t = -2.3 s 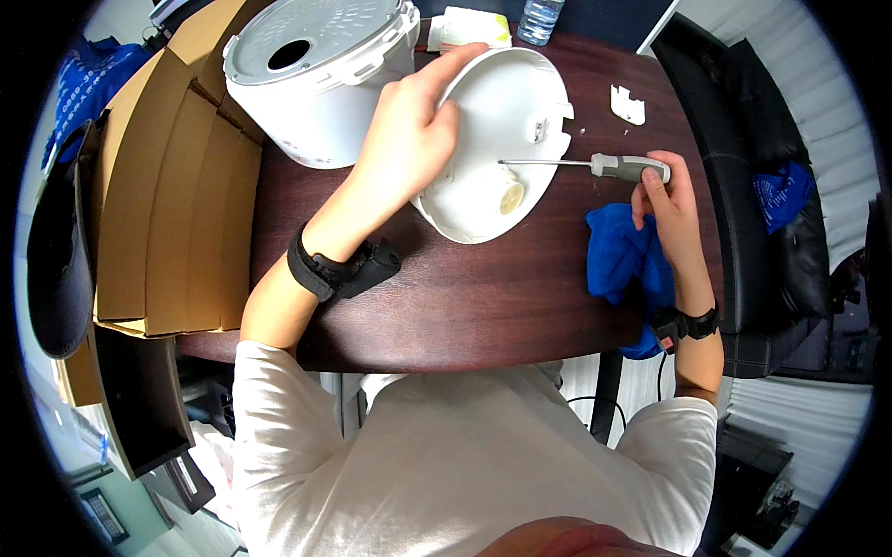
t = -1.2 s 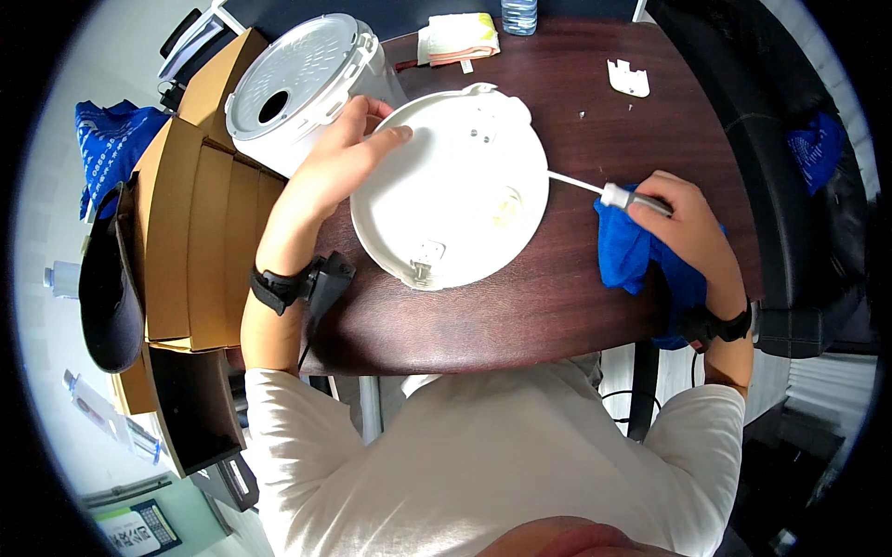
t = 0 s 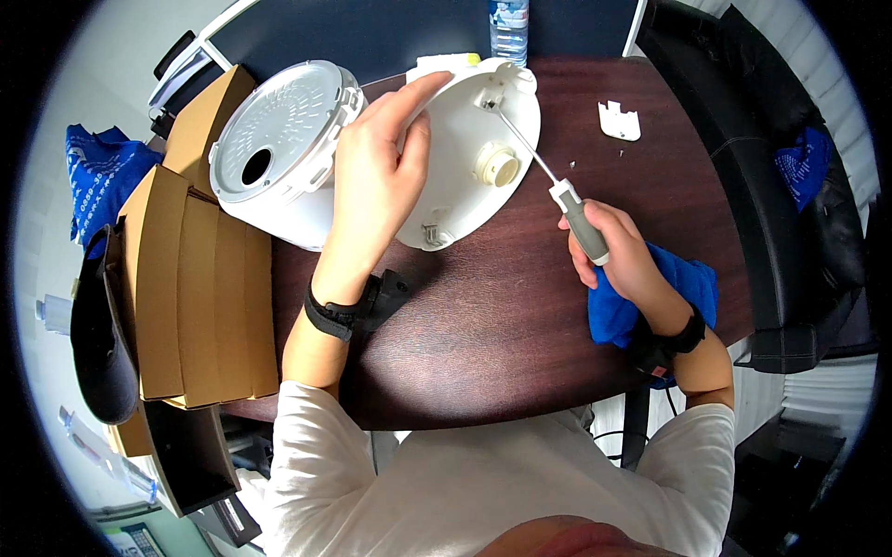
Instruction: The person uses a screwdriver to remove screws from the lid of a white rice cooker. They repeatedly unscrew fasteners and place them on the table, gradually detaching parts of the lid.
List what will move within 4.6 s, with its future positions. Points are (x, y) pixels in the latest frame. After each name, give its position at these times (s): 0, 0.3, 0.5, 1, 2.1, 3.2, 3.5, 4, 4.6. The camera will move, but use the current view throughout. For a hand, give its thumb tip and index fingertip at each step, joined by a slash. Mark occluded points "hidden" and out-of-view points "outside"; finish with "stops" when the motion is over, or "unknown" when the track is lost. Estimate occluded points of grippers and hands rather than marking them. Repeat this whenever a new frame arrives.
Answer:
gray-handled screwdriver: (562, 192) (567, 193) (564, 193) (564, 190) (592, 144) (595, 143) (598, 149) (602, 145) (605, 143)
small metal screw: (492, 104) (496, 102) (491, 105) (490, 104) (489, 103) (487, 105) (493, 104) (495, 106) (514, 113)
left hand: (420, 117)/(443, 80) (418, 118)/(443, 77) (418, 116)/(444, 77) (422, 114)/(446, 80) (424, 117)/(449, 78) (424, 117)/(450, 79) (430, 119)/(457, 80) (436, 123)/(460, 82) (451, 131)/(481, 92)
right hand: (587, 202)/(563, 228) (594, 203)/(568, 229) (591, 204)/(566, 229) (586, 201)/(569, 227) (650, 162)/(636, 160) (655, 168)/(643, 149) (659, 176)/(644, 157) (669, 169)/(641, 153) (662, 154)/(641, 144)

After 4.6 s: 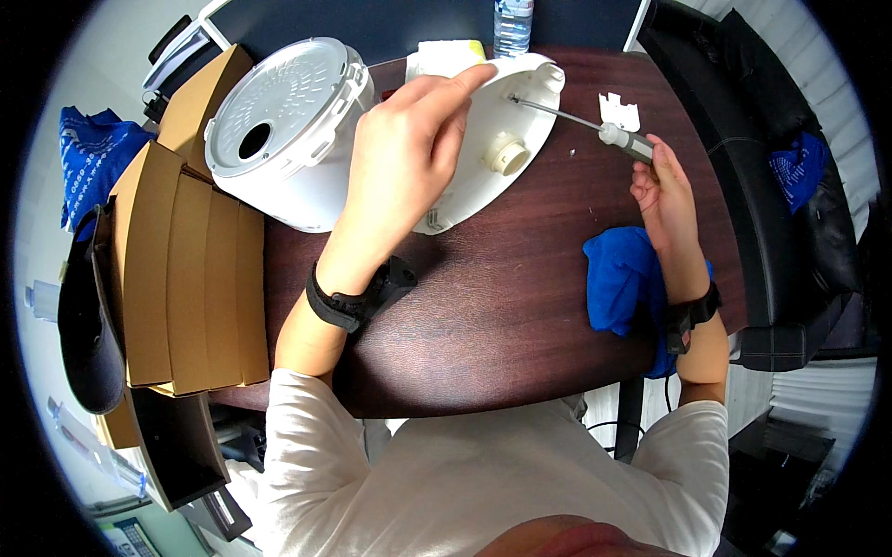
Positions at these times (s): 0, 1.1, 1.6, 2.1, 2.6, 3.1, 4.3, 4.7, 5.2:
gray-handled screwdriver: (606, 132) (573, 198) (581, 209) (582, 182) (581, 186) (573, 198) (598, 136) (613, 127) (616, 129)
small metal screw: (516, 99) (503, 92) (497, 89) (511, 95) (509, 95) (509, 99) (497, 90) (502, 93) (505, 96)
left hand: (458, 109)/(491, 71) (439, 91)/(461, 59) (432, 90)/(452, 57) (449, 102)/(471, 64) (458, 105)/(480, 69) (469, 122)/(492, 77) (452, 105)/(476, 65) stops
right hand: (663, 146)/(642, 135) (602, 189)/(614, 175) (593, 225)/(592, 210) (601, 188)/(585, 196) (602, 186)/(581, 205) (599, 196)/(559, 222) (641, 150)/(630, 151) (648, 156)/(666, 131) (684, 151)/(669, 130)

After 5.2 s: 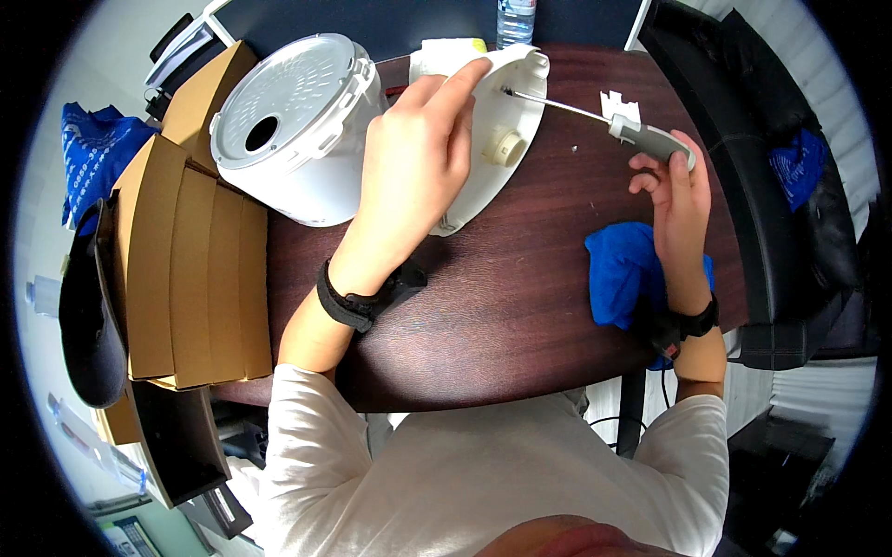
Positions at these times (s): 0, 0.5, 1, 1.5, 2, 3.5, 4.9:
white rice cooker lid: (486, 139) (482, 140) (481, 137) (482, 137) (479, 132) (475, 135) (462, 135)
gray-handled screwdriver: (617, 125) (610, 135) (604, 139) (596, 142) (617, 147) (622, 168) (647, 159)
small metal screw: (509, 92) (503, 89) (500, 87) (503, 85) (538, 114) (556, 164) (557, 170)
left hand: (462, 103)/(487, 65) (459, 106)/(484, 66) (455, 102)/(479, 62) (450, 99)/(472, 64) (431, 93)/(459, 52) (439, 82)/(457, 50) (416, 81)/(432, 49)
right hand: (685, 147)/(670, 127) (679, 168)/(660, 144) (661, 173)/(655, 151) (638, 165)/(631, 151) (668, 150)/(648, 148) (653, 157)/(648, 159) (691, 145)/(679, 146)

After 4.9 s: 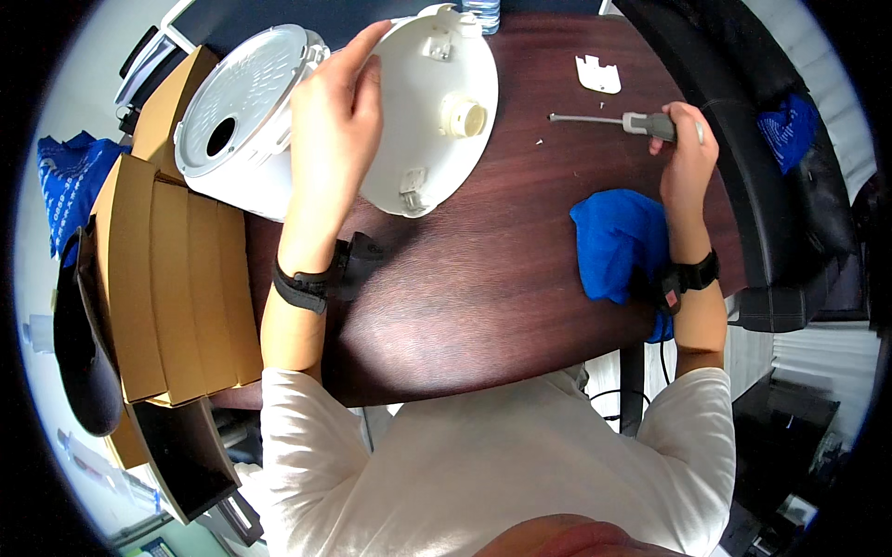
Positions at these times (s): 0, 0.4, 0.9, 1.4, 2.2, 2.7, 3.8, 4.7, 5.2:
gray-handled screwdriver: (630, 123) (621, 118) (645, 112) (648, 111) (646, 113) (643, 112) (666, 116) (549, 136) (625, 133)
small metal screw: (552, 117) (554, 113) (590, 100) (589, 103) (601, 99) (577, 103) stops
right hand: (676, 106)/(662, 107) (652, 102)/(645, 103) (670, 102)/(666, 101) (670, 102)/(669, 104) (665, 103)/(665, 105) (666, 105)/(664, 107) (721, 122)/(709, 120) (534, 138)/(547, 135) (615, 140)/(625, 134)

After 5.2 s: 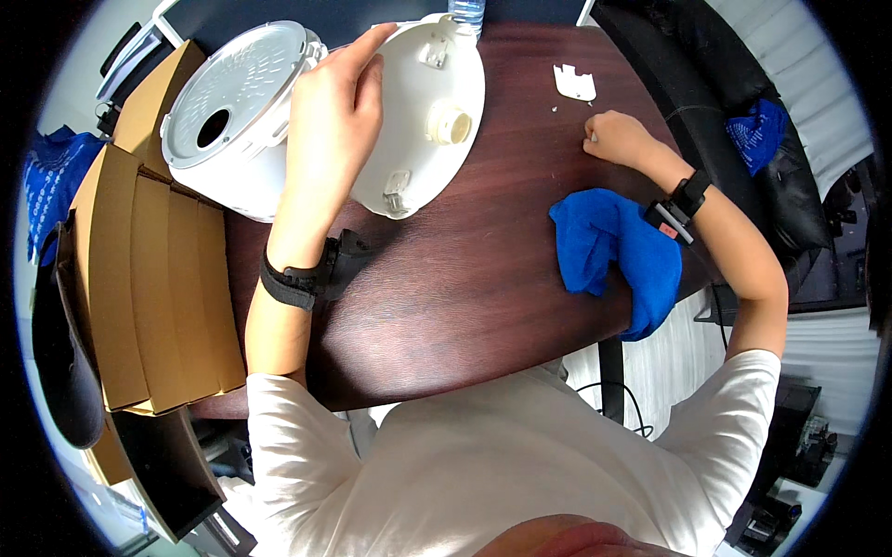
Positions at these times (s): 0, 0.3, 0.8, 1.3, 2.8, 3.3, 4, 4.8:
white rice cooker lid: (417, 117) (416, 125) (412, 157) (392, 196) (384, 258) (366, 262) (371, 262) (356, 267)
gray-handled screwdriver: (598, 138) (633, 119) (557, 127) (526, 146) (502, 216) (491, 231) (458, 248) (452, 214)
left hand: (377, 56)/(391, 24) (376, 60)/(388, 28) (383, 80)/(387, 55) (339, 142)/(317, 115) (328, 256)/(340, 183) (295, 232)/(322, 180) (332, 226)/(352, 205) (308, 218)/(326, 196)
right hand: (589, 144)/(598, 139) (602, 105)/(598, 87) (612, 108)/(612, 103) (585, 154)/(545, 137) (514, 225)/(516, 219) (502, 241)/(508, 244) (469, 262)/(485, 258) (472, 241)/(473, 205)

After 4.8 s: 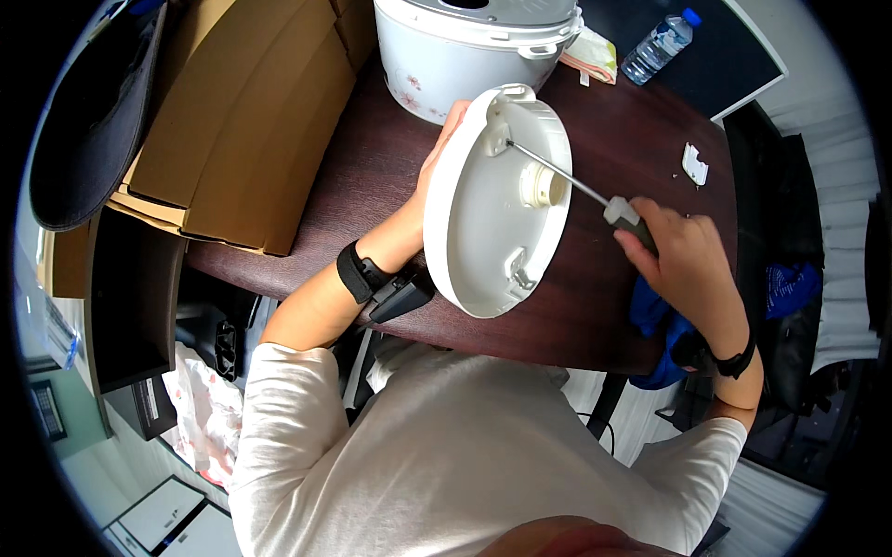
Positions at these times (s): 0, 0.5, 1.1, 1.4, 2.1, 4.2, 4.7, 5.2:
gray-handled screwdriver: (615, 209) (631, 180) (630, 160) (635, 129) (599, 160) (594, 217) (602, 209) (619, 182)
left hand: (481, 134)/(507, 127) (486, 141)/(511, 126) (482, 144)/(505, 139) (484, 144)/(507, 139) (465, 108)/(525, 114) unknown
right hand: (620, 238)/(634, 212) (670, 186)/(665, 170) (687, 158)/(670, 157) (691, 116)/(677, 103) (667, 226)/(680, 200) (609, 250)/(608, 231) (615, 246)/(622, 215) (658, 190)/(653, 173)

